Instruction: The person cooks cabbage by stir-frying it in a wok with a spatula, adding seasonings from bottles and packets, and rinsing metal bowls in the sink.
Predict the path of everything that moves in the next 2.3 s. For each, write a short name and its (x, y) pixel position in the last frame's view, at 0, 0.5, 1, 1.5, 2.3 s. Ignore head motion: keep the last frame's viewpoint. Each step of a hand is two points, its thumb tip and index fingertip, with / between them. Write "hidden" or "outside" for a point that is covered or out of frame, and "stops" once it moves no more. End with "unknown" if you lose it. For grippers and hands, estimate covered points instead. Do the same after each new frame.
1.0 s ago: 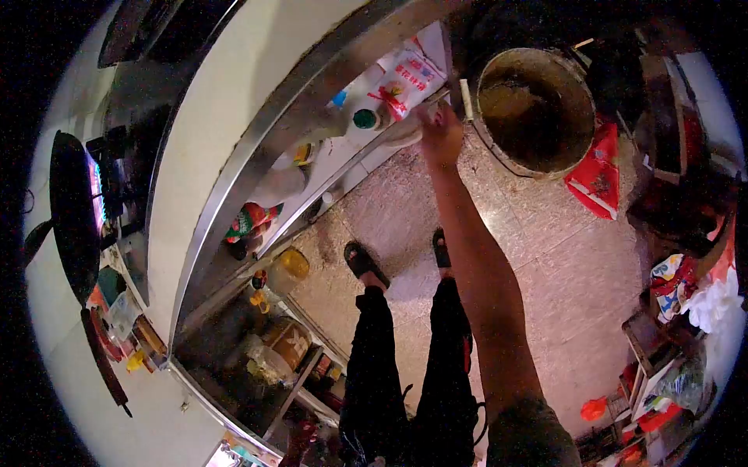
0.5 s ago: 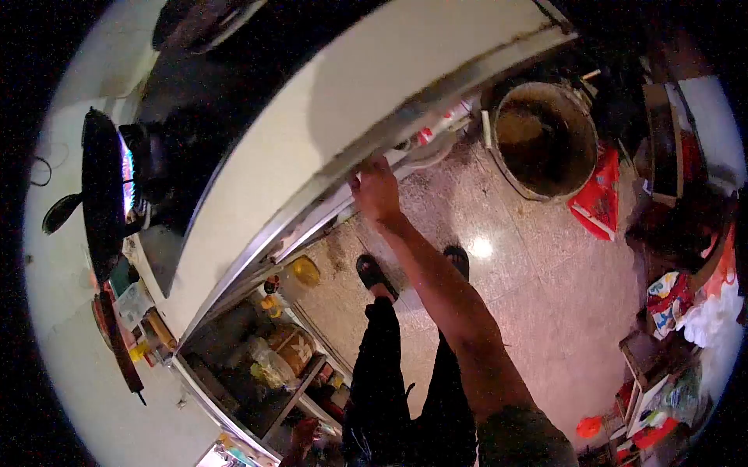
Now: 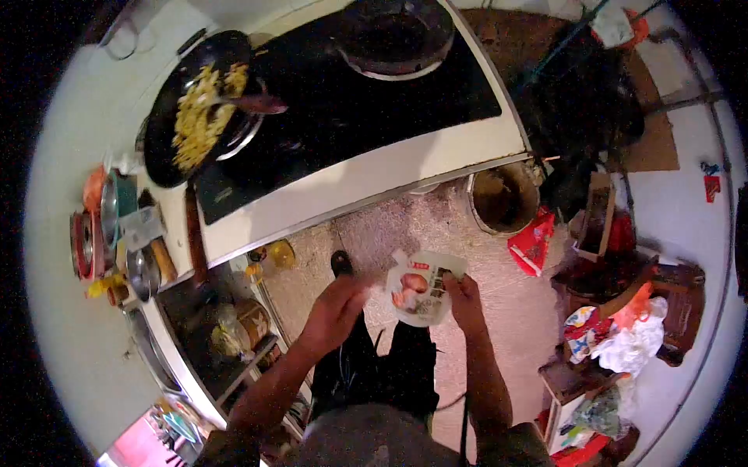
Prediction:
white mushroom seasoning pouch: (421, 288) (249, 435) (162, 343) (137, 325) (137, 139)
left hand: (367, 300)/(367, 284) (183, 433)/(168, 419) (137, 327)/(135, 317) (120, 305)/(128, 294) (139, 292)/(157, 300)
right hand: (444, 276)/(436, 273) (297, 402)/(296, 357) (196, 347)/(157, 322) (148, 327)/(142, 310) (125, 149)/(146, 131)

